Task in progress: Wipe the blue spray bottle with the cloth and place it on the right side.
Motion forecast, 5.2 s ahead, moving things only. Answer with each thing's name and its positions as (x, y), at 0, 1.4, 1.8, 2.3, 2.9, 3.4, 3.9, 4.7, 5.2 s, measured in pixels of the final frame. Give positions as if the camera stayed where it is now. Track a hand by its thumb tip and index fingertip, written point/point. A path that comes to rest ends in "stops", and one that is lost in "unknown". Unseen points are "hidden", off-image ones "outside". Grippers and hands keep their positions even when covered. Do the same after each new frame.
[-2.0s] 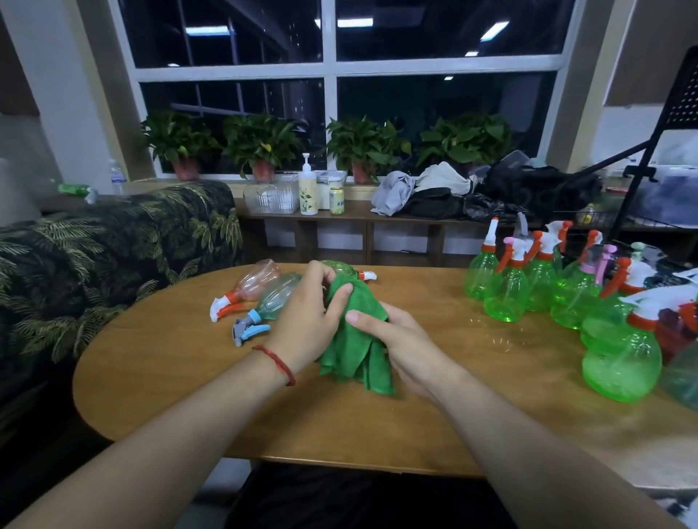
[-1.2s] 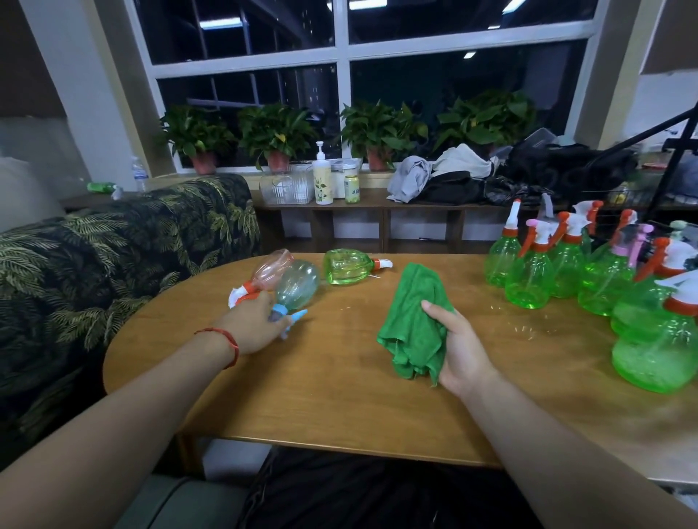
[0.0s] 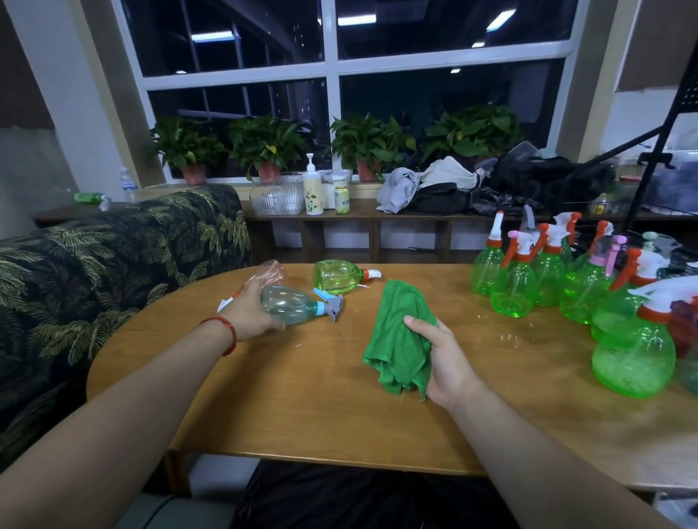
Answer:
green cloth: (399, 336) (442, 324) (437, 331) (434, 320) (398, 332) (393, 329) (390, 301) (397, 339) (428, 333)
blue spray bottle with grey head: (294, 305) (403, 330) (403, 338) (404, 340) (381, 332) (374, 326) (385, 333) (363, 319) (393, 335)
left hand: (288, 330)/(271, 277) (418, 381)/(388, 302) (423, 389)/(395, 305) (414, 376)/(399, 306) (402, 363)/(376, 299) (394, 358)/(367, 296) (410, 368)/(375, 290) (393, 355)/(355, 294) (417, 380)/(383, 299)
right hand: (403, 323)/(398, 312) (441, 318)/(441, 292) (435, 322)/(433, 296) (438, 324)/(434, 291) (429, 354)/(388, 332) (425, 352)/(384, 328) (419, 321)/(381, 294) (430, 355)/(387, 333) (422, 322)/(402, 297)

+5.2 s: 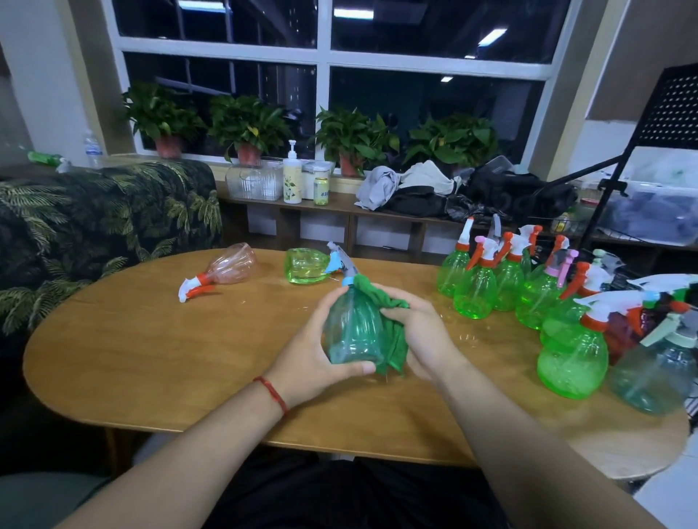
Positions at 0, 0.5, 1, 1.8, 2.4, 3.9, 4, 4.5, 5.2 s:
green cloth: (389, 325) (365, 317) (361, 320) (365, 323) (394, 335) (380, 322) (371, 315) (355, 319) (379, 334)
blue spray bottle with grey head: (353, 324) (340, 323) (341, 328) (331, 316) (363, 337) (361, 339) (351, 333) (330, 315) (356, 335)
left hand: (373, 370)/(349, 289) (365, 360)/(339, 288) (366, 361)/(342, 291) (365, 352)/(330, 286) (379, 384)/(363, 302) (377, 378)/(363, 302) (373, 370)/(353, 297) (360, 348)/(324, 288) (377, 378)/(355, 297)
right hand: (384, 314)/(367, 288) (382, 339)/(356, 309) (390, 345)/(353, 313) (388, 348)/(355, 320) (392, 329)/(380, 300) (374, 323)/(370, 295) (360, 332)/(360, 300) (360, 338)/(346, 309) (378, 322)/(365, 303)

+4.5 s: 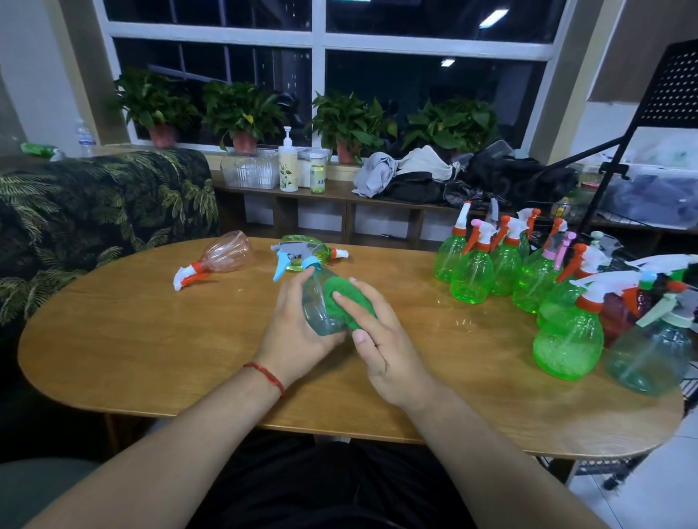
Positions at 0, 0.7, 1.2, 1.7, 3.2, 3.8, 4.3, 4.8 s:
green cloth: (348, 303) (372, 317) (345, 309) (385, 326) (385, 324) (352, 315) (391, 329) (361, 321)
blue spray bottle with grey head: (323, 300) (350, 319) (317, 298) (354, 319) (355, 321) (327, 304) (356, 322) (328, 305)
left hand: (354, 332)/(317, 273) (371, 361)/(349, 281) (350, 328)/(316, 271) (371, 363)/(353, 283) (376, 366)/(355, 281) (356, 337)/(325, 274) (375, 368)/(357, 285) (360, 336)/(327, 270)
right hand: (353, 321)/(339, 293) (371, 306)/(359, 287) (347, 323)/(336, 303) (385, 298)/(366, 285) (383, 300)/(366, 288) (351, 325)/(340, 308) (391, 295)/(368, 287) (357, 322)/(345, 303)

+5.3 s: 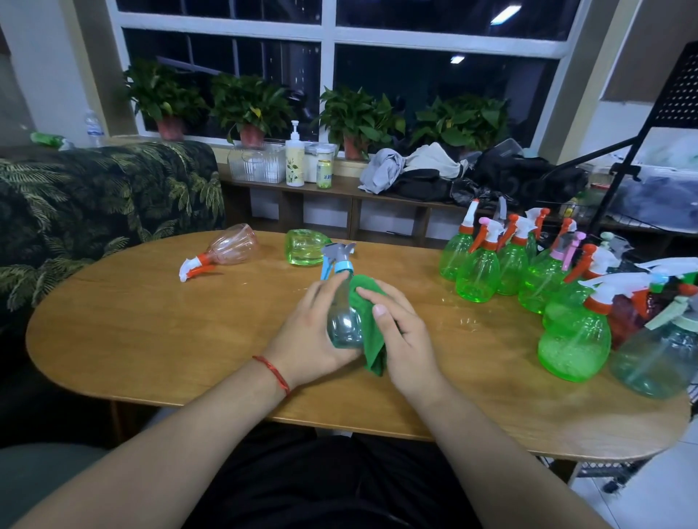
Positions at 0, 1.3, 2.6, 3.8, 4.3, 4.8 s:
green cloth: (370, 320) (367, 322) (389, 328) (392, 334) (367, 335) (375, 317)
blue spray bottle with grey head: (345, 311) (342, 311) (359, 316) (357, 317) (329, 294) (342, 300)
left hand: (366, 346)/(349, 273) (368, 344)/(345, 274) (379, 356)/(356, 279) (377, 351)/(357, 280) (360, 314)/(324, 267) (343, 283)/(334, 264)
right hand: (374, 305)/(358, 292) (373, 308)/(353, 295) (383, 299)/(367, 283) (391, 295)/(368, 284) (364, 314)/(362, 285) (375, 314)/(367, 287)

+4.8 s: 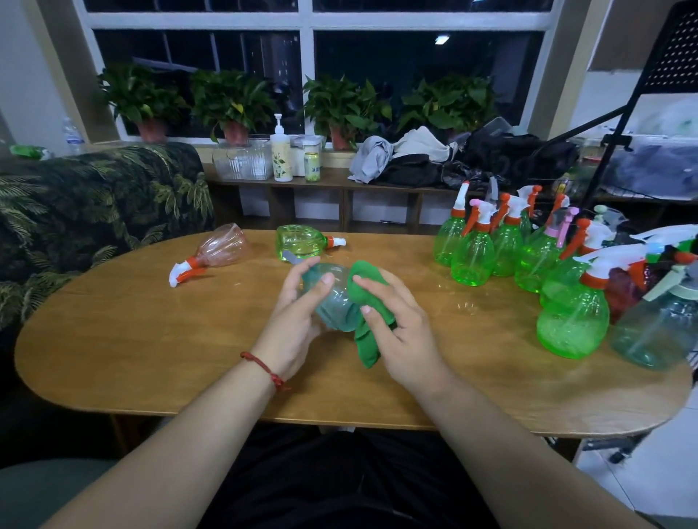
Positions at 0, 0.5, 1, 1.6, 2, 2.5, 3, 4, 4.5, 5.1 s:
green cloth: (369, 310) (381, 343) (376, 344) (370, 323) (366, 288) (353, 254) (378, 281) (394, 291) (404, 254) (405, 238)
blue spray bottle with grey head: (334, 294) (362, 284) (349, 285) (320, 280) (328, 307) (339, 314) (330, 300) (329, 303) (356, 311) (353, 307)
left hand: (332, 277)/(323, 258) (373, 312)/(364, 271) (358, 306)/(354, 264) (347, 274)/(301, 243) (346, 307)/(332, 254) (360, 321)/(344, 263) (350, 306)/(329, 251) (342, 308)/(328, 250) (367, 335)/(366, 268) (370, 329)/(363, 260)
right hand: (368, 306)/(358, 280) (407, 277)/(362, 284) (386, 286)/(352, 298) (364, 308)/(371, 277) (354, 267)/(361, 236) (353, 248)/(356, 233) (376, 251)/(377, 250) (382, 261)/(377, 268) (396, 228)/(394, 226) (401, 211)/(401, 205)

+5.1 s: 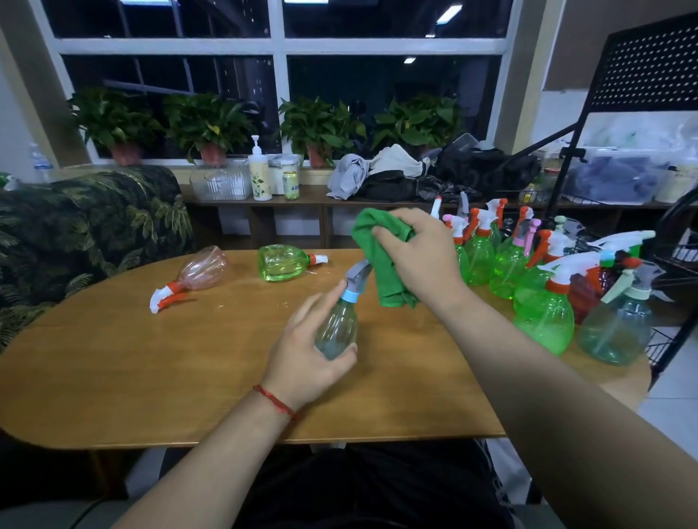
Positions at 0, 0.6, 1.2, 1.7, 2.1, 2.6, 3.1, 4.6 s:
green cloth: (384, 255) (383, 293) (355, 330) (347, 329) (361, 326) (361, 330) (361, 333) (356, 264)
blue spray bottle with grey head: (338, 324) (316, 318) (316, 316) (310, 307) (311, 308) (321, 318) (324, 309) (331, 317)
left hand: (355, 344)/(345, 278) (332, 321)/(305, 283) (328, 302)/(308, 292) (324, 298)/(295, 285) (291, 282)/(292, 288) (333, 304)/(305, 296) (345, 307)/(320, 287) (328, 307)/(301, 264)
right hand: (379, 230)/(378, 224) (373, 266)/(378, 263) (352, 299)/(353, 294) (333, 321)/(347, 306) (360, 301)/(360, 299) (361, 302)/(361, 300) (358, 306)/(361, 301) (359, 249)/(347, 228)

